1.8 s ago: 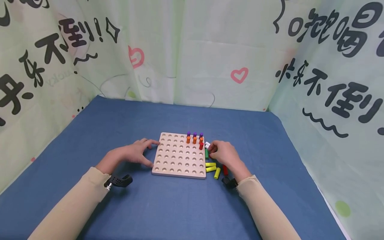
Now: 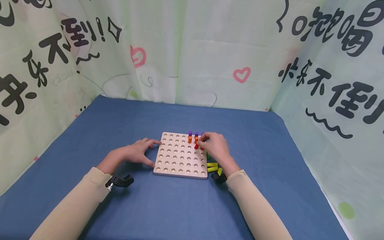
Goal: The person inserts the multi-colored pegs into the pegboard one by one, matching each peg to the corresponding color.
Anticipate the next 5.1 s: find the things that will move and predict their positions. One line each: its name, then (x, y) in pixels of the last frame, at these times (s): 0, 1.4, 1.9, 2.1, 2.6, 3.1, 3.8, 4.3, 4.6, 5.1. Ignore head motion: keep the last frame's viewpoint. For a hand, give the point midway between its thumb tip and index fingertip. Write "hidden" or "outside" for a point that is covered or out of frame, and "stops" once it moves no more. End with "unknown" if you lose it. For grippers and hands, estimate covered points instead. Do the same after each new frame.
red peg: hidden (228, 173) (211, 156) (201, 148) (191, 145) stops
right hand: (203, 143) (229, 164) (215, 151) (207, 142) (199, 140) (197, 141) (197, 143) (213, 138) (224, 145) (229, 151)

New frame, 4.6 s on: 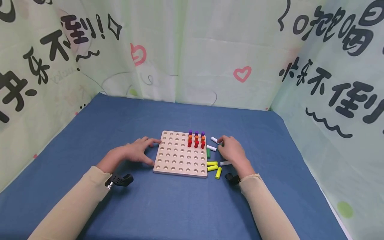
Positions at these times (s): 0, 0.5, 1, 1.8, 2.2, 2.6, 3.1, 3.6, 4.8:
green peg: (225, 151) (224, 151) (216, 147) (204, 151) stops
green peg: (208, 153) (208, 153) (208, 153) (208, 153) (208, 153) (208, 152) (208, 152) (204, 148) (197, 151)
right hand: (223, 144) (229, 150) (219, 148) (211, 147) (210, 144) (213, 149) (213, 152) (211, 143) (203, 147)

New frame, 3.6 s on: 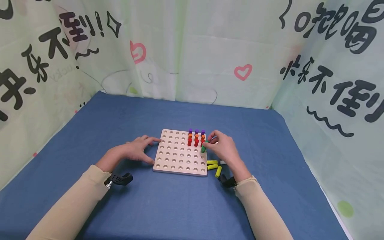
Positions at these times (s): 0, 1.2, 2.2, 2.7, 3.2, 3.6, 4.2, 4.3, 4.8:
green peg: (204, 147) (196, 150) stops
green peg: hidden hidden (220, 145) (217, 150) (212, 145) (197, 143) (190, 149) stops
right hand: (211, 142) (203, 146) (226, 146) (223, 150) (215, 141) (206, 138) (198, 144) stops

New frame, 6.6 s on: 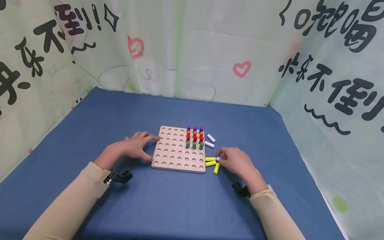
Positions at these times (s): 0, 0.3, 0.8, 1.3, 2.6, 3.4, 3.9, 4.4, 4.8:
white peg: (218, 159) (214, 154) (202, 153) stops
white peg: (209, 144) (209, 144) hidden hidden (208, 137) (195, 152) stops
right hand: (222, 158) (219, 154) (210, 149) (209, 146) (215, 136) (202, 148) (200, 145) (218, 138) (217, 143)

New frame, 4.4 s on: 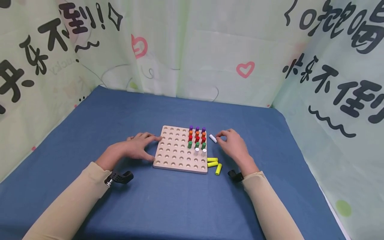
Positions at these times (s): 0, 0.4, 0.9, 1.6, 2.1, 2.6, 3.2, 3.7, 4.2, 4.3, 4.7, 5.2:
white peg: (213, 139) (213, 137) (214, 137) (198, 142) (191, 149) stops
yellow peg: (212, 159) (212, 159) (212, 159) (212, 159) (212, 159) (212, 159) (212, 159) (213, 159) (210, 153) (209, 154) (205, 158) (203, 158)
right hand: (220, 138) (219, 143) (222, 139) (208, 142) (200, 148) (197, 149) (216, 154) (218, 158) (217, 153) (216, 154) (212, 156) (210, 156)

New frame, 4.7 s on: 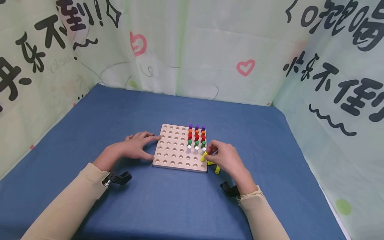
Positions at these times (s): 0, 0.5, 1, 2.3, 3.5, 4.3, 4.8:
yellow peg: (211, 163) (211, 163) (211, 163) (211, 151) (196, 156) stops
yellow peg: (218, 169) (218, 169) (218, 169) (218, 169) hidden (212, 175) (193, 156)
right hand: (211, 155) (210, 155) (209, 155) (219, 148) (203, 151) (214, 168) (201, 151)

